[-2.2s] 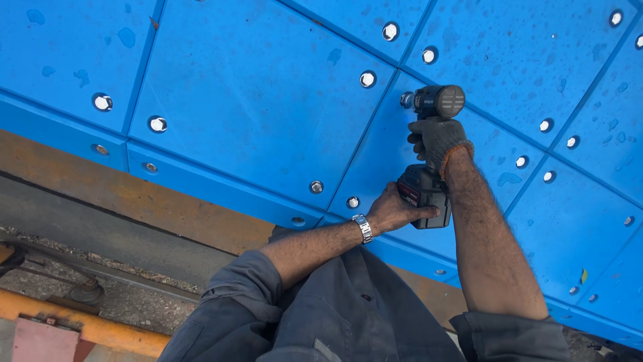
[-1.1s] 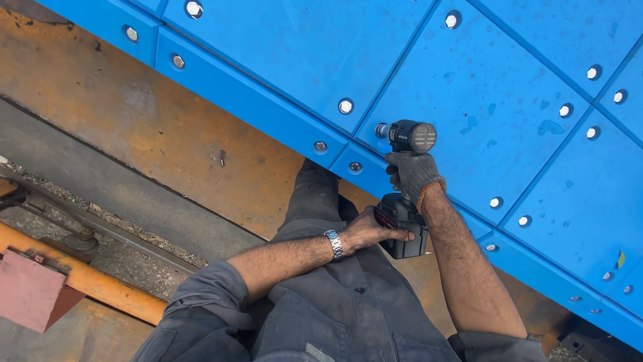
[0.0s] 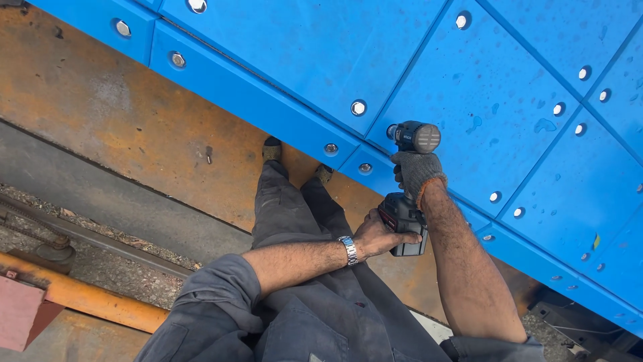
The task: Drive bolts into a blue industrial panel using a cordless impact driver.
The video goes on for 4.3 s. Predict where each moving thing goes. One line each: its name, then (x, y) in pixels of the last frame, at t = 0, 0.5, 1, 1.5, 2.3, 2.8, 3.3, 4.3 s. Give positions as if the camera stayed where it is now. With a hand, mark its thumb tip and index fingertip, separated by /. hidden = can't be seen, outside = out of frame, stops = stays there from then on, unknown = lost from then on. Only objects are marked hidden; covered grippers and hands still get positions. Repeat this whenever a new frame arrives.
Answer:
black and blue cordless impact driver: (410, 185) (417, 194) (416, 196) (404, 197) (366, 176) (366, 181) (362, 180) (373, 181)
left hand: (418, 242)/(384, 214) (424, 253)/(401, 217) (424, 255)/(397, 220) (404, 264)/(381, 222) (373, 241)/(350, 213) (349, 236)/(325, 204) (356, 240)/(334, 210) (372, 242)/(359, 221)
right hand: (393, 158)/(395, 163) (400, 168)/(402, 171) (398, 170)/(401, 173) (385, 171)/(389, 177) (345, 149)/(351, 159) (358, 143)/(357, 150) (345, 148)/(347, 158) (355, 153)/(358, 160)

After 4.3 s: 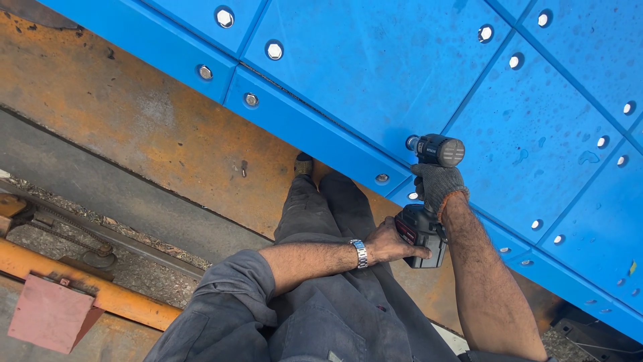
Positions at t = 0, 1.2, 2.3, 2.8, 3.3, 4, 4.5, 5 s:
black and blue cordless impact driver: (429, 197) (505, 125) (501, 92) (503, 107) (491, 119) (489, 126) stops
left hand: (428, 258)/(409, 233) (481, 192)/(442, 155) (462, 115)/(439, 101) (467, 132)/(440, 122) (466, 169)/(432, 149) (474, 177)/(441, 159) stops
right hand: (413, 169)/(415, 176) (499, 88)/(496, 100) (520, 63)/(512, 72) (519, 75)/(511, 84) (493, 83)/(489, 91) (489, 92)/(487, 100) stops

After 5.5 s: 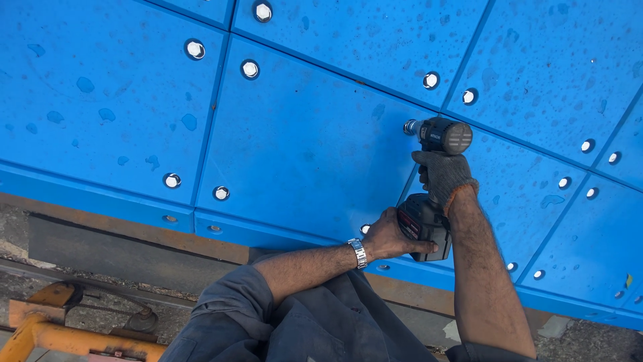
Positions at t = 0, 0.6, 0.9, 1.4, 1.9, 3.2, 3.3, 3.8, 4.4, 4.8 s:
black and blue cordless impact driver: (433, 185) (428, 150) (417, 142) (384, 124) (438, 143) (436, 140) (435, 139) (422, 125) (410, 71) (339, 78)
left hand: (431, 249)/(399, 212) (422, 215)/(391, 182) (399, 206)/(369, 172) (351, 169)/(324, 141) (431, 210)/(408, 192) (443, 205)/(423, 199) (442, 204)/(421, 197) (430, 192)/(407, 178) (411, 153)/(386, 141) (355, 153)/(328, 140)
right hand: (414, 156)/(419, 163) (410, 116)/(414, 130) (406, 105)/(408, 113) (398, 83)/(397, 92) (423, 110)/(424, 116) (418, 112)/(419, 117) (416, 111)/(418, 116) (401, 98)/(404, 101) (386, 36)/(391, 45) (310, 48)/(316, 55)

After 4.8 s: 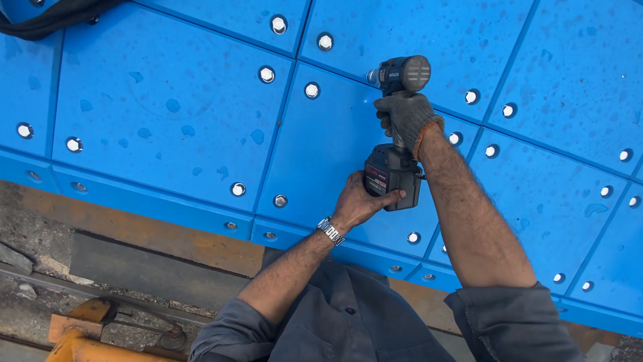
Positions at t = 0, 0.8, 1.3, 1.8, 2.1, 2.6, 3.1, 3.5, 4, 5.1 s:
black and blue cordless impact driver: (398, 132) (393, 132) (387, 120) (384, 123) (382, 120) (381, 121) (380, 122) (382, 120) (379, 145) (389, 152)
left hand: (403, 200)/(376, 182) (377, 193)/(361, 178) (357, 173)/(348, 161) (364, 178)/(361, 177) (373, 185)/(364, 176) (376, 187)/(364, 174) (376, 188)/(363, 174) (381, 187)/(370, 173) (375, 220)/(372, 195) (367, 211)/(360, 190)
right hand: (378, 104)/(382, 110) (379, 98)/(382, 106) (383, 81)/(384, 91) (375, 88)/(379, 96) (363, 88)/(367, 98) (360, 93)/(365, 100) (359, 94)/(365, 100) (362, 94)/(368, 100) (352, 118)/(358, 125) (373, 114)/(377, 122)

